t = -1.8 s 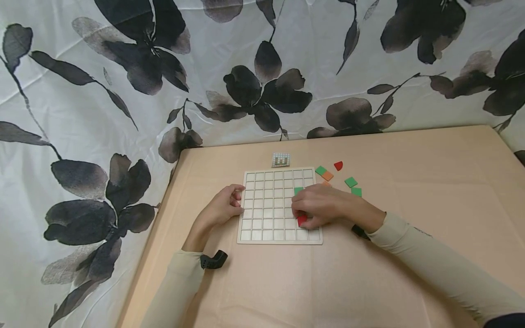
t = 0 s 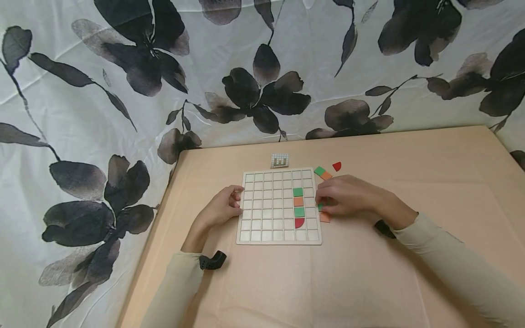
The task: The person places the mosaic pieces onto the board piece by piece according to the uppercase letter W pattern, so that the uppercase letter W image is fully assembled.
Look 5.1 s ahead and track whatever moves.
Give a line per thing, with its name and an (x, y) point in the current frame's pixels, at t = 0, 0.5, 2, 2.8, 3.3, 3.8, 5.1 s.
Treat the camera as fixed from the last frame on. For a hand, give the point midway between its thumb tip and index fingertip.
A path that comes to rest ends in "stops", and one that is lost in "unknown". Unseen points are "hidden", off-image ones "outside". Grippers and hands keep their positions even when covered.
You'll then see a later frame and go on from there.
green square tile: hidden hidden (356, 194) (356, 195) (356, 197) (355, 196) (338, 196)
right hand: (322, 209) (334, 201) (356, 195) (357, 197) (357, 199) (357, 198) (340, 199)

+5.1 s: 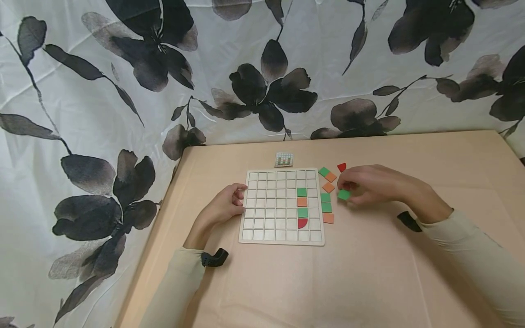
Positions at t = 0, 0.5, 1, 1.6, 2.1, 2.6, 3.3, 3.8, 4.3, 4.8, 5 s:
green square tile: (344, 195) (329, 198) (318, 202) (307, 208) (300, 213) (294, 219) (291, 222) stops
right hand: (346, 198) (331, 200) (318, 205) (307, 210) (300, 214) (293, 221) (291, 222) (294, 222) (304, 218) (317, 202) (321, 192)

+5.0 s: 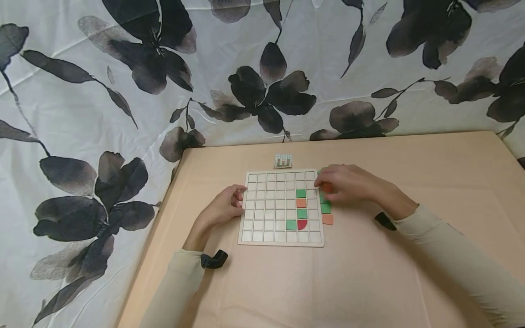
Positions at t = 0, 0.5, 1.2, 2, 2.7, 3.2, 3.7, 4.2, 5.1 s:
orange square tile: (330, 178) (329, 179) (329, 179) (329, 178) (330, 178) (329, 178) (325, 179) (315, 185) (302, 196)
right hand: (320, 194) (330, 182) (330, 178) (329, 178) (331, 179) (331, 179) (326, 180) (315, 185) (302, 198)

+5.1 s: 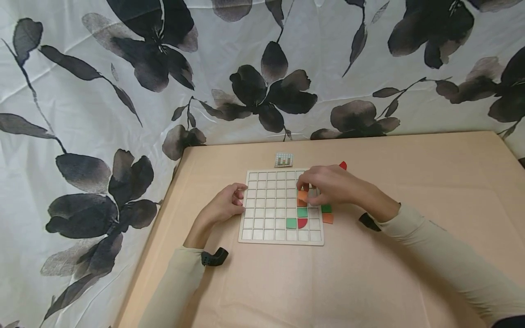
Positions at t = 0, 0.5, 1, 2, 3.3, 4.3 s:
orange square tile: (303, 195) (294, 206) (287, 215) (280, 222) stops
right hand: (302, 196) (293, 207) (286, 217) (282, 222) (298, 214) (322, 202)

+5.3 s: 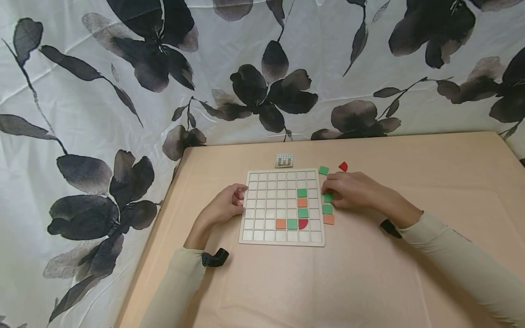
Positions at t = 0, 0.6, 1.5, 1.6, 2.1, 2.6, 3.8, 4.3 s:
green square tile: (327, 198) (329, 198) (329, 195) (328, 194) (320, 194) (311, 197) (292, 203) (284, 208)
right hand: (327, 200) (330, 200) (329, 197) (328, 197) (321, 196) (310, 200) (292, 205) (284, 209)

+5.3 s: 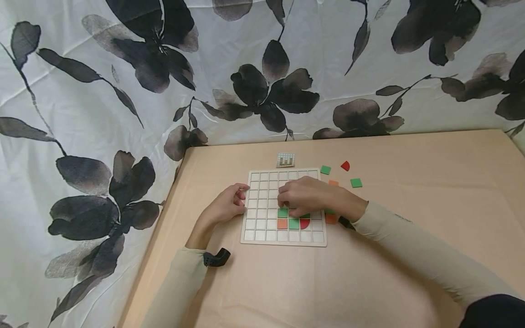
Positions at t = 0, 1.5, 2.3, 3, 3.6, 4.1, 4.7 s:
orange square tile: (333, 183) (333, 185) (334, 185) (334, 182) (324, 184) (312, 188) (299, 194)
right hand: (285, 211) (333, 187) (335, 186) (336, 184) (324, 186) (312, 191) (298, 197)

